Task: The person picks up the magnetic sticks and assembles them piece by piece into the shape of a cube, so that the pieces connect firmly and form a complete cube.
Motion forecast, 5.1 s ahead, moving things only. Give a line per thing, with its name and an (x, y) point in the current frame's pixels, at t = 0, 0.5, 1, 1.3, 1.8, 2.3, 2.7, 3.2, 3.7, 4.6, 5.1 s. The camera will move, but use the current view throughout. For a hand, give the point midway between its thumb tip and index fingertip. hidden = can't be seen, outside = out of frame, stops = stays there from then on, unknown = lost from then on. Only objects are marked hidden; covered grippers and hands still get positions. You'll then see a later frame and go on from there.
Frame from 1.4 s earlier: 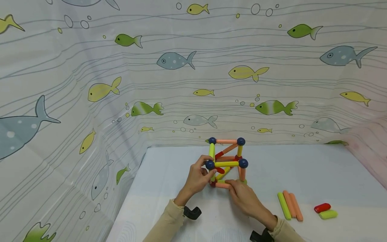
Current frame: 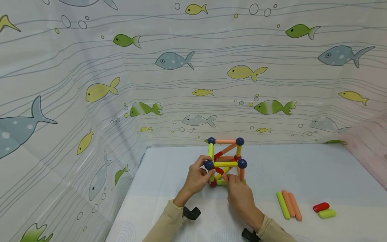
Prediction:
magnetic stick cube frame: (226, 162) (225, 162) (226, 162) (226, 162) (226, 162) (226, 163) (226, 162) (226, 163) (227, 161) (231, 156) (231, 156)
long orange magnetic stick: (227, 179) (225, 176) (226, 174) (230, 175) (232, 177) (231, 177) (231, 177) (231, 176) (220, 173) hidden hidden
left hand: (211, 167) (211, 167) (212, 167) (212, 166) (212, 166) (212, 167) (208, 165) (209, 181) (203, 167) (204, 160) (219, 158)
right hand: (225, 183) (226, 181) (225, 179) (228, 181) (238, 178) (237, 183) (237, 183) (237, 186) (226, 191) (260, 201) (279, 209)

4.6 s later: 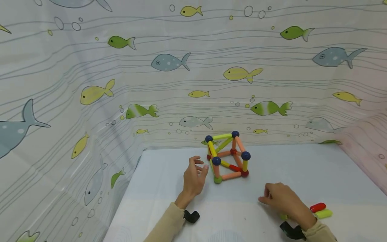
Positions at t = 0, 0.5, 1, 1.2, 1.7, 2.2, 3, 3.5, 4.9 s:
long lime magnetic stick: (279, 201) (279, 200) (259, 205) (247, 193) (229, 159) (229, 159) (231, 158) (231, 161) (232, 165)
left hand: (201, 161) (216, 160) (215, 161) (215, 161) (215, 161) (214, 161) (215, 175) stops
right hand: (257, 202) (276, 210) (262, 209) (249, 195) (234, 161) (231, 160) (240, 165) (239, 177) (241, 169)

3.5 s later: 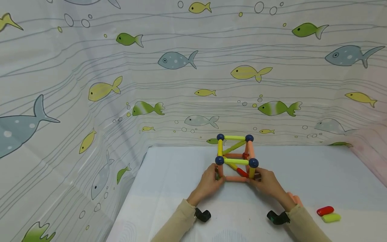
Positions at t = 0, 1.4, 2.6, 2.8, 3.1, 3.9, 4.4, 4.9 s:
magnetic stick cube frame: (236, 159) (238, 162) (238, 163) (238, 163) (239, 163) (242, 166) stops
long lime magnetic stick: (236, 161) (237, 165) (237, 165) (238, 165) (239, 166) (244, 168) stops
long orange magnetic stick: hidden hidden (294, 206) (293, 206) (290, 204) (273, 191) (242, 184) (237, 176)
left hand: (219, 174) (220, 177) (218, 162) (220, 163) (221, 164) (225, 169) stops
right hand: (245, 177) (246, 169) (292, 195) (294, 204) (287, 203) (269, 194) (238, 185) (234, 173)

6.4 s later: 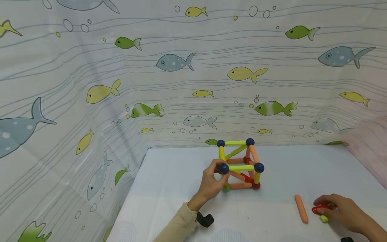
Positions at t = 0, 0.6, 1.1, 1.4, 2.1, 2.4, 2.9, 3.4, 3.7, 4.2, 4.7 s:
short red magnetic stick: (320, 210) (270, 191) (249, 183) (246, 181) (244, 178) (244, 178) (245, 178) (246, 179) (248, 180) stops
right hand: (312, 211) (265, 194) (246, 187) (243, 186) (240, 181) (241, 181) (241, 181) (243, 183) (256, 186) (249, 182) (249, 184)

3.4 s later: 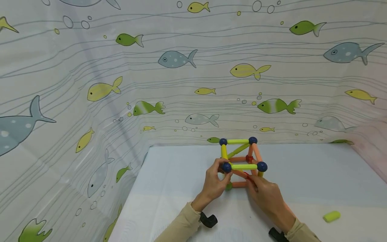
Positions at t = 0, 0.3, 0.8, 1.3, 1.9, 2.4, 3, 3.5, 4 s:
long orange magnetic stick: (290, 209) (290, 209) (290, 209) (290, 209) (290, 209) (289, 213) (271, 156) (254, 140) (230, 154)
right hand: (246, 181) (258, 184) (252, 180) (252, 183) (270, 192) (277, 202) (275, 149) (257, 134) (234, 147)

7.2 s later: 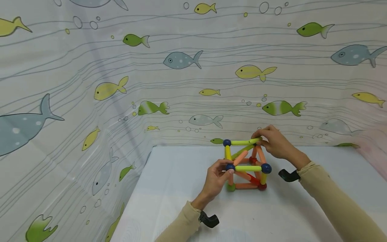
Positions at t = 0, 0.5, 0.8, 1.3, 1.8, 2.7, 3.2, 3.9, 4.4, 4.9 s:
short lime magnetic stick: (255, 141) (250, 148) (251, 147) (252, 147) (251, 147) (250, 148) (252, 149) hidden hidden hidden
right hand: (254, 142) (248, 148) (247, 149) (248, 149) (247, 149) (245, 151) (244, 155) stops

